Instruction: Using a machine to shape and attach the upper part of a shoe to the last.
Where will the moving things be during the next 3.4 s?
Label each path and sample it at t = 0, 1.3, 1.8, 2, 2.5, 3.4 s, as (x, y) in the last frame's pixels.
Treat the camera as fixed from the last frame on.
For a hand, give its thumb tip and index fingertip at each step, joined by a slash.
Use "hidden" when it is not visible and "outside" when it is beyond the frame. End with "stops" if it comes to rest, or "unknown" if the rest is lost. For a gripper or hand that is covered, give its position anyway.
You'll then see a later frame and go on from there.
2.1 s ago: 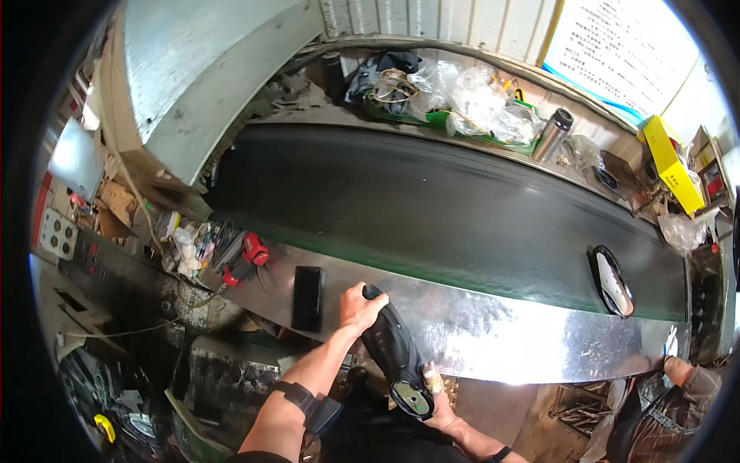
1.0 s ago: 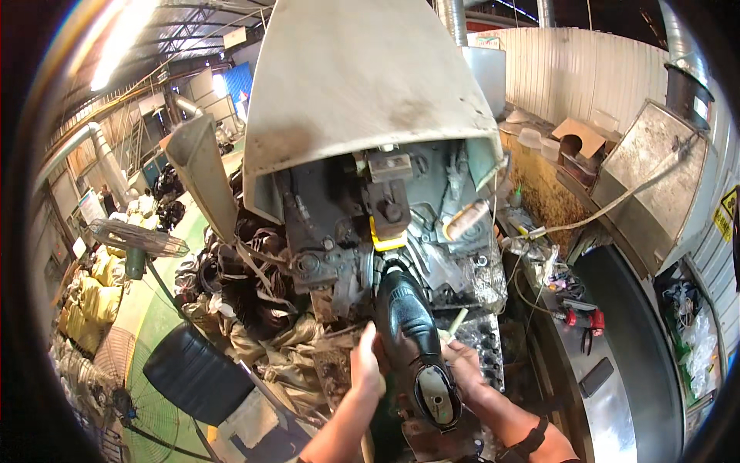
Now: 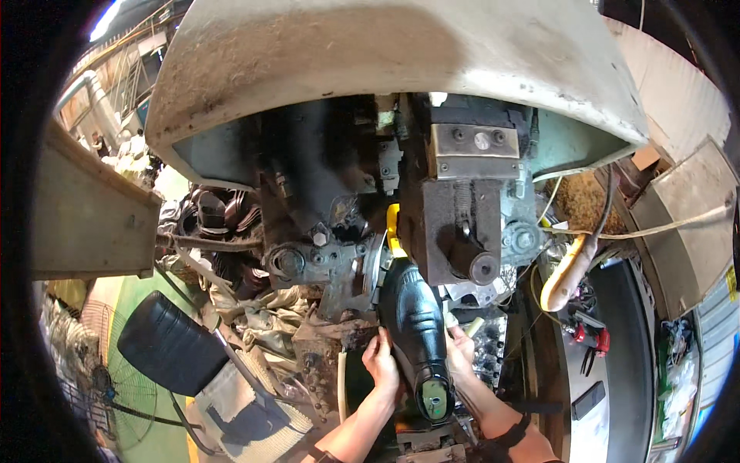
black leather shoe on last: (415, 332) (411, 319) (408, 310) (411, 306) (415, 307) (402, 321)
left hand: (380, 328)/(393, 332) (393, 349)/(379, 328) (444, 371)/(439, 362) (448, 368)/(443, 360) (451, 359)/(428, 338) (443, 376)/(404, 346)
right hand: (437, 326)/(436, 315) (454, 334)/(440, 326) (475, 354)/(492, 341) (492, 351)/(507, 342) (468, 378)/(469, 361) (460, 377)/(467, 369)

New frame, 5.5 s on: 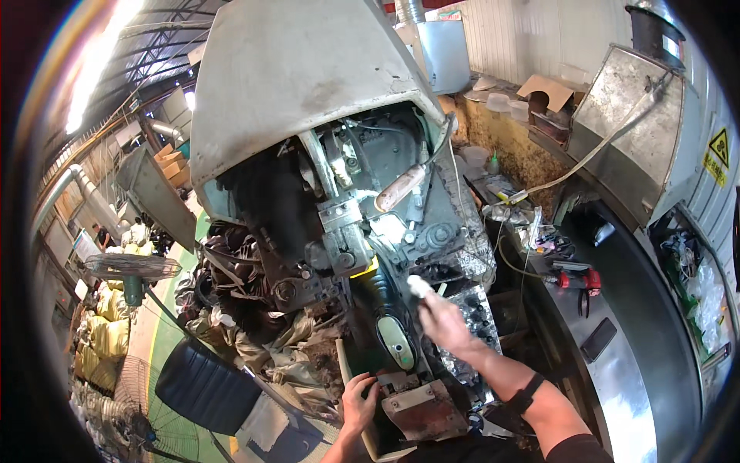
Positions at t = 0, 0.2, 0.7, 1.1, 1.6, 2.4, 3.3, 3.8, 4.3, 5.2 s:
black leather shoe on last: (384, 315) (384, 315) (390, 333) (488, 386) (620, 417) hidden hidden hidden hidden hidden
black leather shoe on last: hidden hidden (599, 234) (599, 234) (599, 234) (599, 234) hidden hidden (626, 394) (610, 406)
left hand: (373, 388)/(369, 380) (355, 379)/(354, 376) (342, 322)/(330, 304) (470, 361)/(465, 336) (568, 402)/(569, 395) (603, 340)/(593, 352) (604, 230)/(597, 229) unknown
right hand: (423, 309)/(424, 303) (393, 352)/(419, 316) (411, 384)/(442, 319) (506, 453)/(546, 410) (651, 425)/(658, 426) (583, 421)/(595, 402) (639, 331)/(642, 348) (628, 349)/(627, 356) (643, 406)/(637, 414) (598, 447)/(634, 450)

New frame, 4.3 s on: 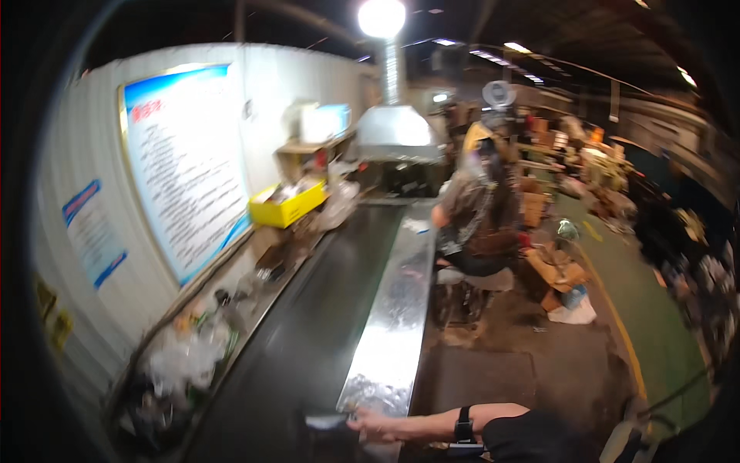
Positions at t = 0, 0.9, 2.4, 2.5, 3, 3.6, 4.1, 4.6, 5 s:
black leather shoe on last: (327, 433) (364, 457) outside outside outside hidden hidden hidden hidden
right hand: (342, 423)/(343, 413) (427, 452)/(402, 411) outside outside unknown

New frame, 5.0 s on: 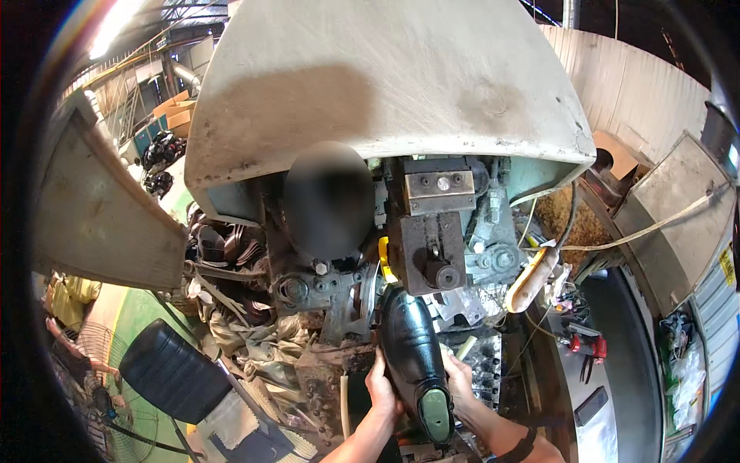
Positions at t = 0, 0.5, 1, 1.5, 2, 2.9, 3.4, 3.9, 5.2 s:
black leather shoe on last: (414, 357) (409, 352) (410, 352) (414, 354) (413, 354) (425, 370) (435, 381) stops
right hand: (441, 353)/(434, 349) (439, 353)/(435, 347) (439, 352)/(434, 346) (440, 349)/(434, 345) (443, 348)/(436, 348) (460, 399)/(462, 392) (459, 393)/(461, 388) (462, 393)/(466, 388) (467, 387)/(471, 382)

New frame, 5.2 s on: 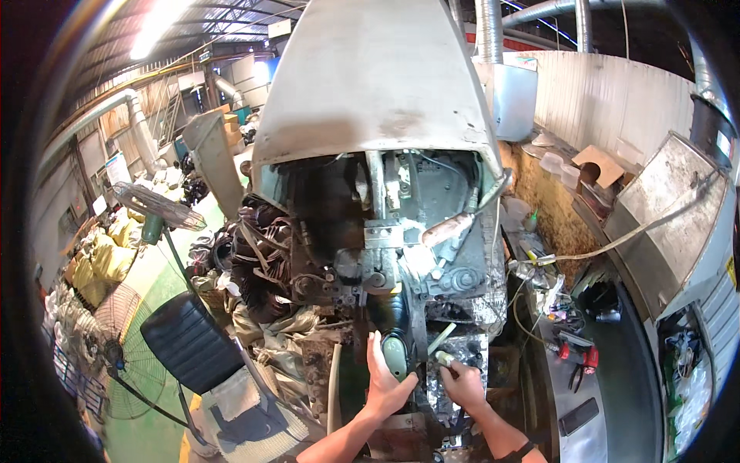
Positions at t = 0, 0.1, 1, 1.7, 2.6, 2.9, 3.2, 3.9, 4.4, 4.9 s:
black leather shoe on last: (390, 328) (386, 330) (368, 343) outside hidden hidden hidden hidden hidden hidden
black leather shoe upper: (601, 301) (601, 301) (601, 301) (601, 301) (601, 301) (601, 301) (601, 301) (585, 435) (578, 436) outside
left hand: (413, 373)/(375, 335) (415, 375)/(376, 337) (367, 354)/(366, 341) (493, 428)/(490, 389) (513, 452)/(511, 445) (547, 441)/(546, 433) (607, 384)/(610, 369) (626, 332)/(623, 328) (580, 322)/(576, 305) (603, 435)/(622, 431)
right hand: (443, 369)/(448, 367) (445, 369)/(451, 370) (395, 372)/(432, 341) outside unknown

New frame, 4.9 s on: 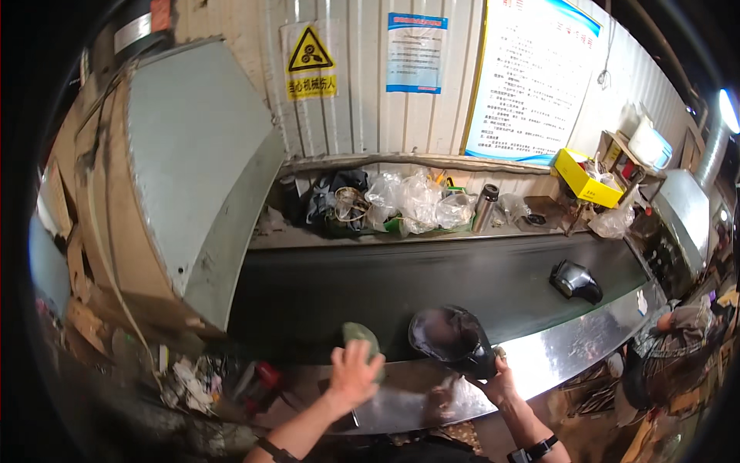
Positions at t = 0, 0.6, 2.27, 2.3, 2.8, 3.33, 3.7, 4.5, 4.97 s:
black leather shoe upper: (453, 340) (463, 373) (420, 413) (423, 413) (414, 416) (351, 455) outside outside outside
green shoe last: (361, 345) (391, 375) (465, 431) (467, 431) (463, 439) outside outside outside outside
left hand: (375, 385)/(380, 360) (464, 361)/(457, 357) (397, 373)/(383, 380) (404, 375)/(384, 380) (389, 386)/(381, 388) outside unknown
right hand: (496, 358)/(491, 349) (532, 380)/(523, 361) (463, 448)/(470, 407) (466, 449)/(472, 408) (468, 457)/(460, 416) outside outside outside outside

